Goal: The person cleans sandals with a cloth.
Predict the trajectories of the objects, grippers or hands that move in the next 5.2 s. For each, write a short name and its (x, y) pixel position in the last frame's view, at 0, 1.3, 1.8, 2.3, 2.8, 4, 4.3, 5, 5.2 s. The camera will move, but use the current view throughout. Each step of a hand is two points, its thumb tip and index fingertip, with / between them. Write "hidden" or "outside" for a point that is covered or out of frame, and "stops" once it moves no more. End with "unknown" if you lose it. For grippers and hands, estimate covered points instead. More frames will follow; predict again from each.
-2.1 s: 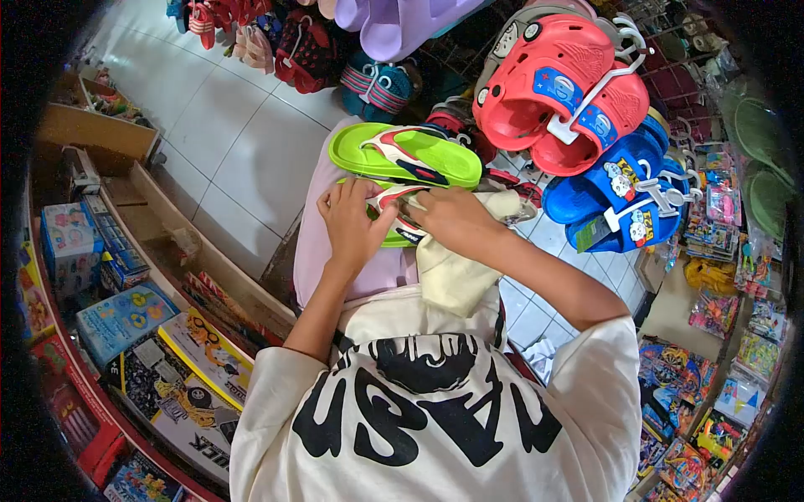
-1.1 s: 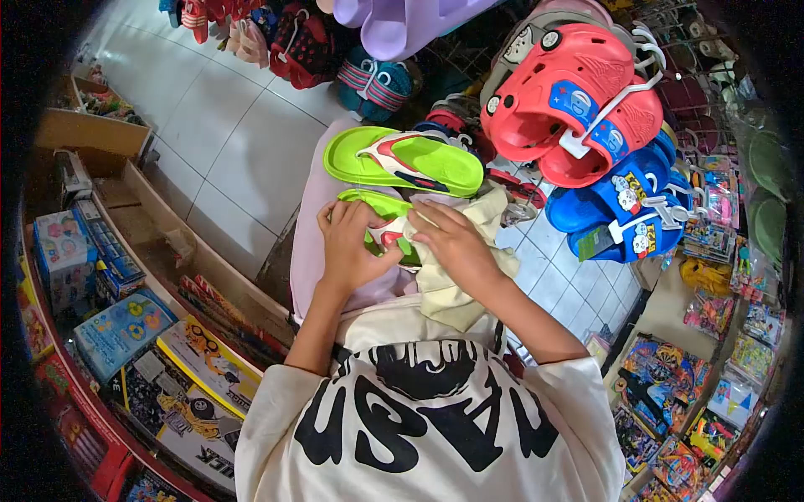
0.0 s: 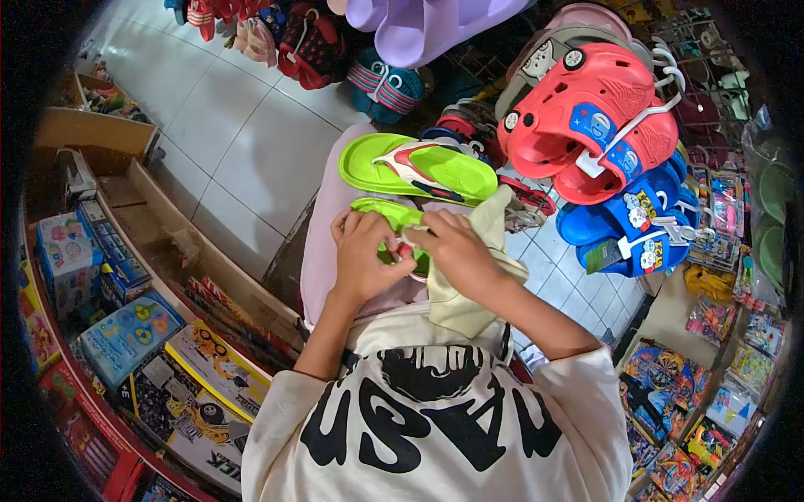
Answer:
lime green flip-flop: (408, 236) (419, 248) (417, 253) (417, 247) (420, 248) (420, 250) (423, 245) (392, 254) (388, 257)
pale yellow cloth: (475, 274) (484, 292) (479, 268) (476, 266) (475, 267) (474, 266) (477, 267) (448, 270) (445, 251)
left hand: (405, 257)/(387, 246) (408, 270)/(398, 252) (407, 269)/(398, 250) (407, 262)/(397, 241) (410, 264)/(400, 243) (410, 270)/(401, 247) (377, 234)/(356, 211) (338, 243)/(316, 219) (337, 248)/(326, 236)
right hand: (428, 252)/(411, 234) (502, 261)/(483, 240) (433, 247)/(420, 237) (432, 230)/(418, 224) (438, 225)/(418, 228) (428, 234)/(402, 226) (462, 209)/(442, 206) (372, 215)/(350, 193) (355, 231)/(343, 222)

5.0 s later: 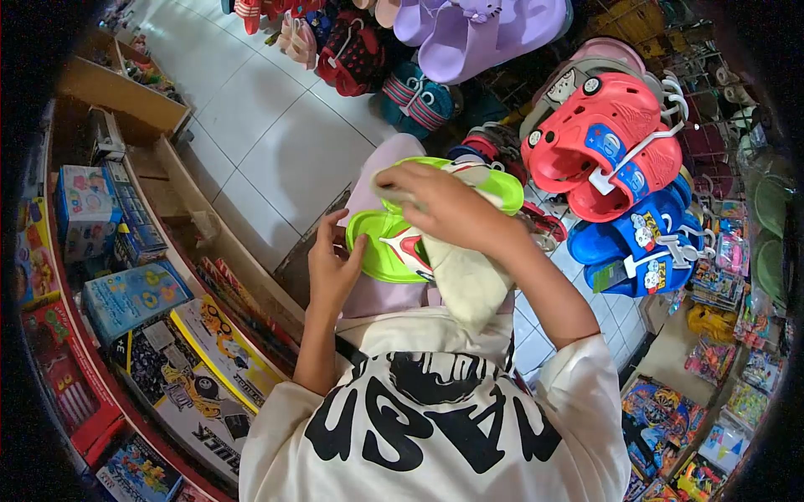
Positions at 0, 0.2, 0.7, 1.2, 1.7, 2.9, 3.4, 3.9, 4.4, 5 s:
pale yellow cloth: (467, 266) (463, 254) (469, 254) (471, 255) (469, 256) (437, 260) (449, 252) (450, 254) (447, 251) (441, 246)
left hand: (363, 235)/(344, 210) (360, 242)/(350, 230) (367, 239)/(314, 207) (369, 239)/(308, 208) (375, 247)/(315, 204) (382, 271)/(324, 204) unknown
right hand: (402, 207)/(385, 185) (380, 226)/(370, 217) (401, 231)/(387, 225) (407, 231)/(393, 226) (405, 235)/(396, 236) (412, 237)/(389, 207) (387, 262)/(377, 256) (371, 262)/(358, 240) (379, 237)/(369, 224) (395, 237)/(377, 231)

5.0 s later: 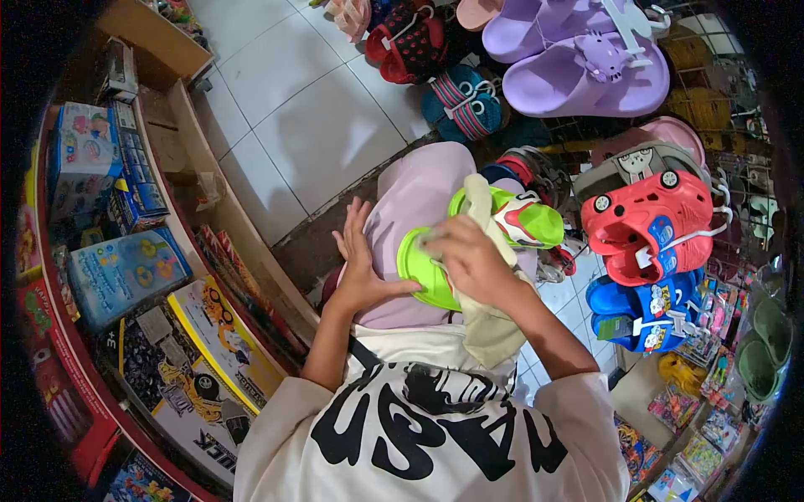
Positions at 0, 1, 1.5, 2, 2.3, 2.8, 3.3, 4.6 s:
lime green flip-flop: (448, 276) (454, 272) (487, 294) (477, 286) (483, 290) (478, 268) stops
pale yellow cloth: (490, 282) (495, 286) (547, 354) (509, 349) (518, 358) (527, 346) (534, 340) (545, 340)
left hand: (419, 289)/(366, 203) (416, 284)/(372, 201) (449, 281)/(468, 260) (478, 290)/(494, 263) (480, 296)/(496, 265) (483, 302)/(492, 246) (483, 303)/(486, 244) (488, 292)/(493, 243)
right hand: (444, 262)/(427, 252) (503, 239)/(493, 219) (594, 352)/(587, 341) (506, 324)/(502, 311) (540, 332)/(532, 318) (535, 310)/(551, 290) (555, 300)/(564, 282) (569, 327)/(579, 321)

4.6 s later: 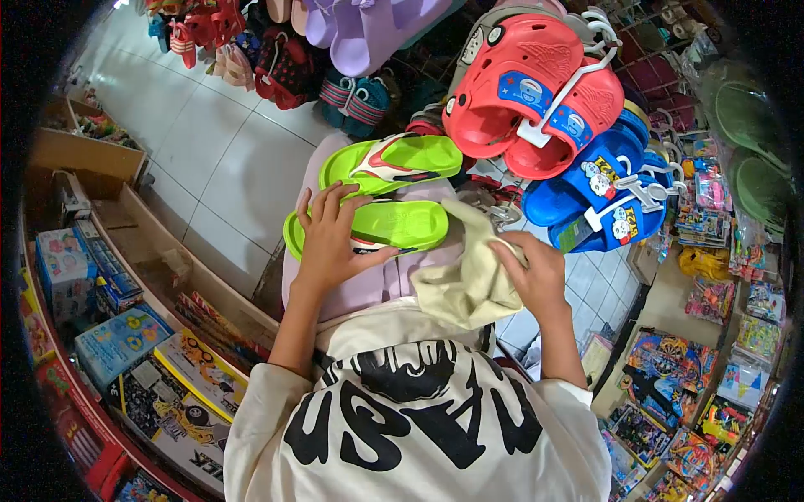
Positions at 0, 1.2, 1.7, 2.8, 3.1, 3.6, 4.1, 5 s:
pale yellow cloth: (470, 274) (461, 255) (463, 262) (447, 248) (477, 257) (469, 247) (461, 255) (473, 248)
right hand: (493, 249)/(501, 238) (466, 226)/(435, 205) (461, 240)/(442, 226) (437, 219)/(422, 209) (472, 231)/(466, 215) (470, 241)/(460, 226) (438, 254)/(424, 243) (474, 231)/(460, 207)

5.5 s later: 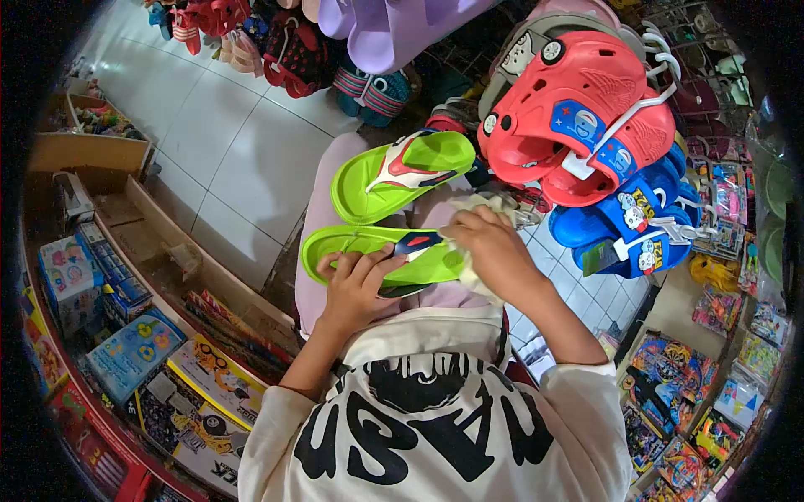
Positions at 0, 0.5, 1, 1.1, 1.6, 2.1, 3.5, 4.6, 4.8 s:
lime green flip-flop: (386, 256) (381, 251) (391, 244) (391, 243) (394, 229) (395, 238) (375, 287) stops
lime green flip-flop: (402, 173) (402, 173) (402, 173) (402, 173) (402, 173) (402, 173) (383, 217) stops
pale yellow cloth: (480, 245) (482, 247) (483, 260) (483, 262) (471, 269) (495, 267) (457, 244) (484, 244) (454, 222)
left hand: (398, 297)/(400, 261) (397, 291)/(396, 251) (412, 279)/(394, 222) (411, 277)/(393, 218) (423, 255)/(393, 201) (418, 271)/(394, 209) (385, 247)/(399, 185) (407, 241)/(396, 178) (403, 244)/(389, 181)
right hand: (475, 248)/(446, 234) (479, 237)/(457, 216) (485, 246)/(486, 233) (485, 247)/(485, 235) (467, 275)/(454, 253) (498, 266)/(491, 250) (435, 225)/(418, 212) (480, 250)/(452, 225) (414, 251)/(407, 204)

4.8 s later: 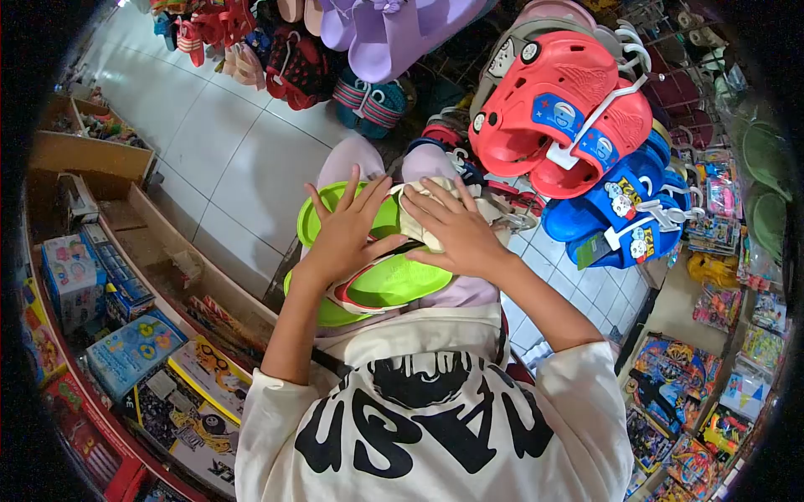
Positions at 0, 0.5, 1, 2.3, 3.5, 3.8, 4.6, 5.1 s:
pale yellow cloth: (450, 218) (475, 234) (476, 221) (468, 247) (478, 213) (471, 216) (469, 210) (464, 229)
right hand: (413, 247)/(405, 202) (456, 255)/(447, 229) (438, 233)/(436, 212) (445, 256)/(450, 248) (455, 247)/(460, 237) (460, 206)/(455, 193) (399, 237)/(393, 226) (442, 213)/(426, 207)

